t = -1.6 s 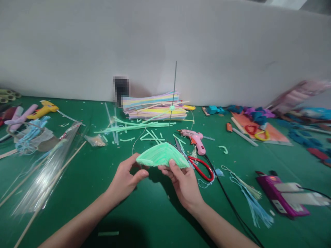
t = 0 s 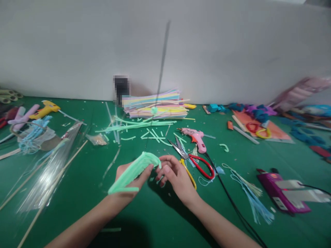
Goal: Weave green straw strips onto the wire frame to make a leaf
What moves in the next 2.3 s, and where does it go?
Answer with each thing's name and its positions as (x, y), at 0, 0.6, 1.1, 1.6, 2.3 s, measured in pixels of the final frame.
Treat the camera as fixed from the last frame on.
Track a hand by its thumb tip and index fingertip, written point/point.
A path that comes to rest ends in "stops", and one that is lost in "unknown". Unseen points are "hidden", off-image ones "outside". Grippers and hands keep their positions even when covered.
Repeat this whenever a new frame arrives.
green woven leaf on wire frame: (138, 167) (133, 162) (131, 158) (125, 157) (118, 157)
left hand: (150, 166)/(152, 163) (153, 166)/(153, 165) (149, 163)/(150, 163) (145, 159)/(143, 153) (131, 152)/(137, 150)
right hand: (162, 164)/(159, 161) (160, 166)/(159, 160) (178, 156)/(173, 150) (193, 143)/(202, 140) (187, 149)/(192, 144)

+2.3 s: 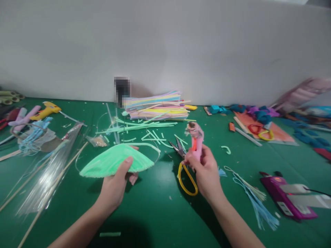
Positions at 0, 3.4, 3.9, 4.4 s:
green woven leaf on wire frame: (118, 159) (114, 165) stops
pink hot glue gun: (196, 137) (179, 155) stops
left hand: (131, 154)/(138, 152) (134, 163)/(129, 165) unknown
right hand: (188, 151)/(193, 146) (170, 163)/(174, 169) stops

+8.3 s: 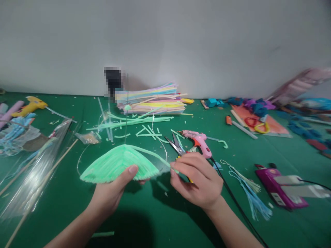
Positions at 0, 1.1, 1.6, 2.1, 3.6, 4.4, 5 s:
green woven leaf on wire frame: (121, 163) (118, 159) (130, 172) (132, 178) (126, 164) (127, 164) (124, 162)
right hand: (174, 168)/(170, 168) (171, 178)/(167, 176) (164, 177)/(162, 178) (162, 170)/(160, 170) (156, 176)/(160, 173) (161, 170)/(164, 178) (158, 174)/(158, 169)

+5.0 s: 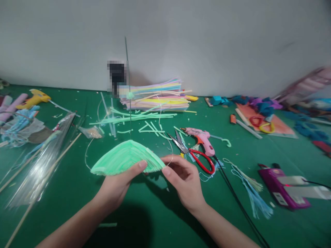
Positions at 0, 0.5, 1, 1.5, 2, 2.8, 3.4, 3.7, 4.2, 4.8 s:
green woven leaf on wire frame: (128, 156) (129, 157) (124, 154) (123, 154) (106, 146) (135, 155) (131, 150) (121, 145) (124, 150) (121, 180)
left hand: (146, 160)/(145, 158) (147, 162)/(144, 161) (144, 158)/(141, 157) (145, 159)/(143, 154) (135, 148)/(133, 138) (114, 139)/(130, 134) (132, 147)/(131, 138) (123, 146)/(111, 152) (123, 139)/(130, 134) (140, 163)/(141, 160)
right hand: (162, 169)/(161, 164) (162, 164)/(164, 169) (150, 174)/(151, 175) (151, 174)/(152, 178) (164, 158)/(159, 153) (173, 155)/(168, 148) (171, 156)/(168, 148) (177, 148)/(166, 150) (162, 158)/(161, 153) (159, 167)/(153, 155)

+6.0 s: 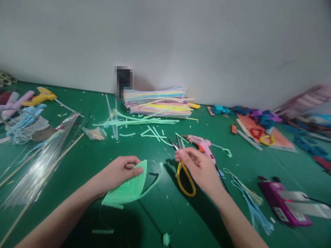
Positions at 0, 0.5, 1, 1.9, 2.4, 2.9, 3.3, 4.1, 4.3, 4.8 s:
green woven leaf on wire frame: (129, 188) (135, 179) (139, 182) (145, 191) (145, 191) (144, 191) stops
pink hot glue gun: (203, 144) (201, 144) (209, 139) (181, 153) (181, 153) (183, 154) (177, 154) (177, 158) (181, 160) (176, 157)
left hand: (147, 170)/(144, 172) (145, 164)/(144, 162) (148, 165)/(147, 167) (149, 176)/(150, 175) (149, 176)/(149, 175) (149, 176)/(149, 175) (149, 177)/(149, 176) (148, 177)/(149, 177) (148, 177)/(148, 177) (148, 180)/(148, 178)
right hand: (182, 151)/(179, 154) (196, 150)/(206, 148) (200, 147)/(204, 149) (179, 163)/(180, 162) (178, 164)/(179, 162) (180, 163)/(179, 161) (173, 166)/(173, 162) (175, 170)/(175, 166) (178, 170)/(177, 166) (174, 168)/(175, 166)

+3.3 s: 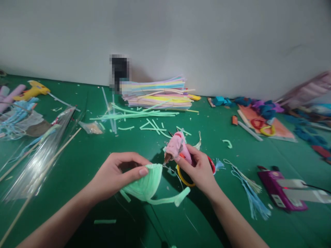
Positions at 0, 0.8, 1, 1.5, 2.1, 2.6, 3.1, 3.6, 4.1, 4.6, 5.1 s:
green woven leaf on wire frame: (145, 184) (145, 184) (144, 184) (145, 185) (144, 185) (145, 185) (144, 184) (143, 183) (137, 177) (138, 183) (137, 183)
pink hot glue gun: (177, 146) (178, 149) (181, 151) (177, 148) (178, 149) (176, 149) (181, 150) (185, 145) (196, 133) stops
left hand: (149, 169)/(149, 169) (148, 169)/(149, 169) (148, 169)/(148, 169) (148, 172)/(148, 170) (147, 171)/(148, 170) (148, 172)/(149, 170) (148, 171)/(148, 169) (148, 168)/(148, 168) (149, 157)/(147, 160) (151, 163)/(151, 166) (149, 164)/(150, 164)
right hand: (173, 158)/(173, 154) (175, 161)/(175, 158) (178, 161)/(178, 158) (174, 160)/(175, 158) (176, 160)/(176, 158) (174, 160)/(175, 159) (179, 162)/(178, 159) (183, 151)/(182, 151) (184, 151)/(188, 139) (169, 150)/(169, 153) (158, 142)/(160, 146)

